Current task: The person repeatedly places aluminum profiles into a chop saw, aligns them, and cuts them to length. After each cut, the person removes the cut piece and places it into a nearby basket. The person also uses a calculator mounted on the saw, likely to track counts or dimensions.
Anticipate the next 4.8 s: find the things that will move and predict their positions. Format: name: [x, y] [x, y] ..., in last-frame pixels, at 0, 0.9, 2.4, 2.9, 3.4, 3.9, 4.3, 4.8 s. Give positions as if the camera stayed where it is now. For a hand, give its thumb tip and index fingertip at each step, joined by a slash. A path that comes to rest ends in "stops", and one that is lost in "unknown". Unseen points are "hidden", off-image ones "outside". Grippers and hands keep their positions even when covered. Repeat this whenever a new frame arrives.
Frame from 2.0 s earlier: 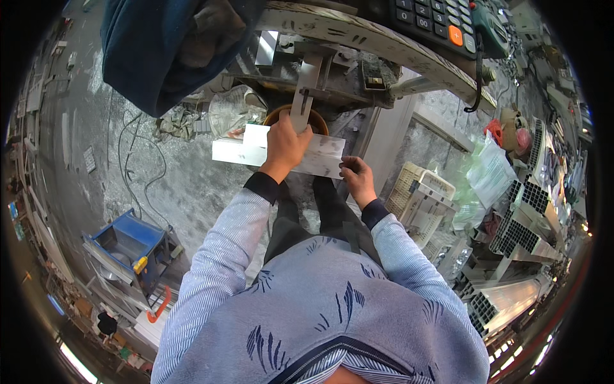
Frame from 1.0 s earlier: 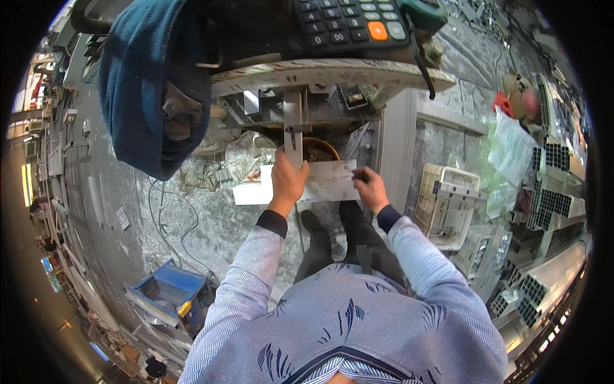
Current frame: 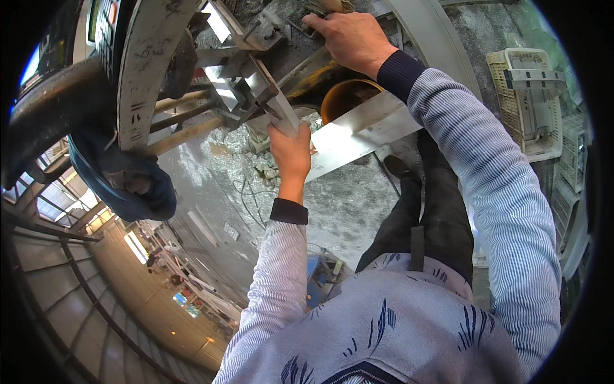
aluminum square tube with punched holes: [269, 101] [278, 95] [304, 35] [306, 31] [306, 62] [307, 107] [312, 112] [309, 104]
left hand: [305, 124]/[282, 118] [312, 122]/[288, 118] [328, 71]/[327, 72] [326, 64]/[326, 65] [338, 95]/[340, 102] [342, 158]/[318, 142] [354, 169]/[340, 163] [346, 148]/[335, 145]
right hand: [332, 34]/[309, 19] [333, 39]/[314, 22] [331, 28]/[326, 33] [332, 36]/[334, 40] [322, 49]/[318, 59] [325, 107]/[315, 129] [327, 123]/[319, 144] [338, 72]/[338, 63]

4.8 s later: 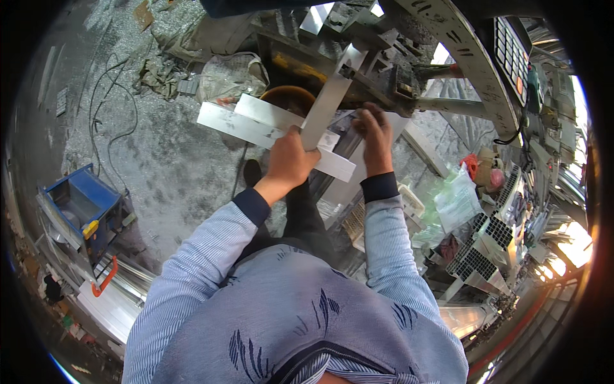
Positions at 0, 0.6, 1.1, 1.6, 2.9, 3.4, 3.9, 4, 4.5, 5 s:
aluminum square tube with punched holes: [329, 98] [329, 97] [332, 96] [335, 93] [335, 95] [335, 95] [337, 95] [337, 94] [329, 119] [283, 144]
left hand: [315, 149]/[301, 136] [315, 147]/[300, 136] [319, 147]/[304, 139] [326, 144]/[314, 127] [327, 144]/[320, 132] [327, 144]/[319, 132] [322, 152]/[311, 139] [318, 156]/[307, 141] [297, 199]/[291, 178] [249, 185]/[241, 165]
right hand: [366, 111]/[364, 103] [397, 106]/[408, 88] [354, 105]/[367, 90] [327, 83]/[324, 85] [327, 83]/[325, 89] [327, 81]/[325, 88] [325, 89]/[322, 94] [321, 97]/[320, 101] [296, 144]/[298, 144] [281, 188]/[284, 170]

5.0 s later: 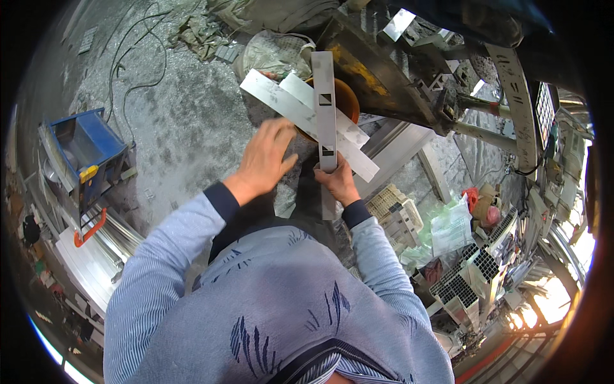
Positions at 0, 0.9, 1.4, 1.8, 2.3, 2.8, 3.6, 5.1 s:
aluminum square tube with punched holes: [326, 130] [366, 131] [366, 117] [371, 117] [370, 117] [381, 106] [385, 97] [387, 99]
left hand: [294, 158]/[293, 137] [318, 180]/[308, 165] [321, 180]/[312, 167] [321, 184]/[314, 173] [320, 187]/[309, 175] [350, 162]/[339, 150] [362, 144]/[350, 131] [362, 143]/[353, 126]
right hand: [314, 171]/[319, 155] [375, 123]/[386, 114] [383, 104]/[393, 88] [386, 103]/[388, 90] [385, 102]/[390, 90] [388, 127]/[392, 118] [436, 122]/[450, 112] [390, 84]/[384, 83]

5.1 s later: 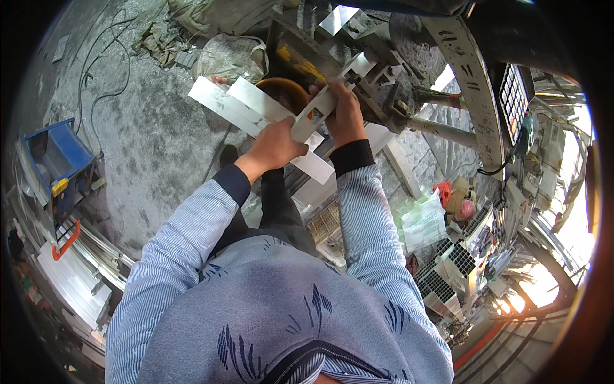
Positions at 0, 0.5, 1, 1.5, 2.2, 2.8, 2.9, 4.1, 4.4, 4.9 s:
aluminum square tube with punched holes: [329, 98] [323, 99] [324, 99] [323, 100] [311, 103] [331, 198] [336, 204] [377, 234] [375, 231] [375, 226]
left hand: [303, 146]/[295, 129] [306, 146]/[302, 133] [306, 145]/[300, 130] [311, 148]/[303, 133] [287, 176]/[281, 157] [237, 199]/[239, 180] [242, 201]/[246, 181] [194, 196]/[198, 195] [197, 200]/[200, 199] [207, 207]/[211, 205]
right hand: [332, 82]/[327, 81] [330, 78]/[325, 83] [329, 80]/[328, 83] [332, 82]/[329, 87] [305, 112]/[302, 116] [269, 184]/[273, 178] [275, 187]/[278, 182] [363, 225]/[358, 227] [362, 222]/[357, 224] [345, 217]/[343, 217]

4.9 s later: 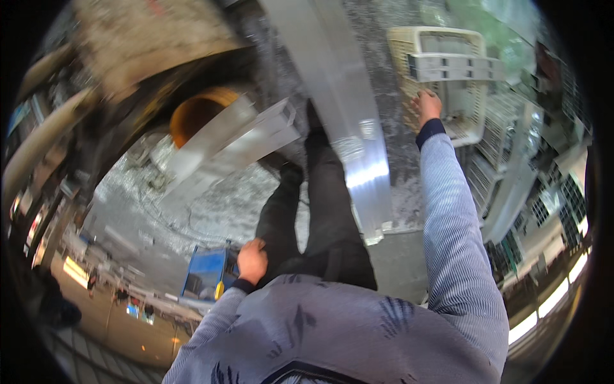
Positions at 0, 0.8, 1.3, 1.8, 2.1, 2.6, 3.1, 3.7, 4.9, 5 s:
plain aluminum square tube: [206, 139] [212, 133] [188, 140] [174, 229] [180, 262] [162, 218] [159, 196] [151, 210] [141, 223] [143, 221]
left hand: [260, 251]/[262, 245] outside [222, 349]/[219, 343] [244, 260]/[240, 251] [207, 257]/[180, 250] [222, 247]/[208, 234] [246, 221]/[242, 208] [231, 238]/[226, 228] [228, 264]/[225, 252] [228, 261]/[224, 249]
right hand: [418, 89]/[419, 88] [249, 96]/[259, 79] [224, 95]/[228, 89] [232, 125]/[240, 109] [182, 190]/[188, 162] [145, 162]/[154, 149] [128, 158]/[132, 142] [138, 164]/[132, 156] [132, 181]/[126, 175] [134, 181]/[130, 174]

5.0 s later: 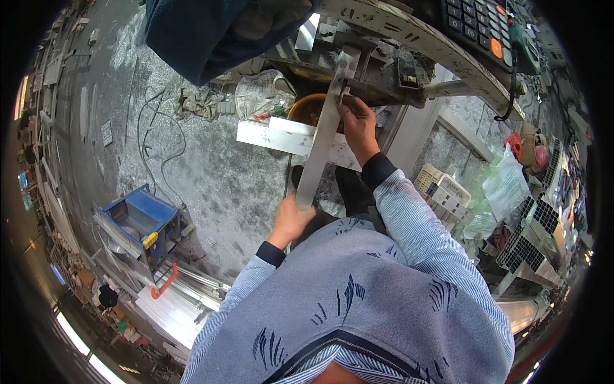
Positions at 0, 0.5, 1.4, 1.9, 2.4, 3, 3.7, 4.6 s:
plain aluminum square tube: [326, 130] [327, 130] [327, 130] [333, 108] [341, 76] [327, 81] [321, 69] [339, 75]
left hand: [312, 208]/[305, 199] [312, 211]/[305, 201] [313, 211]/[305, 200] [324, 174]/[316, 165] [344, 108]/[339, 108] [335, 117]/[320, 104] [320, 112]/[311, 94] [343, 113]/[338, 109]
right hand: [339, 107]/[337, 100] [340, 105]/[339, 96] [340, 103]/[337, 99] [356, 113]/[360, 105] [443, 88]/[452, 82] [434, 69]/[439, 62] [445, 77]/[456, 58] [404, 101]/[413, 79]

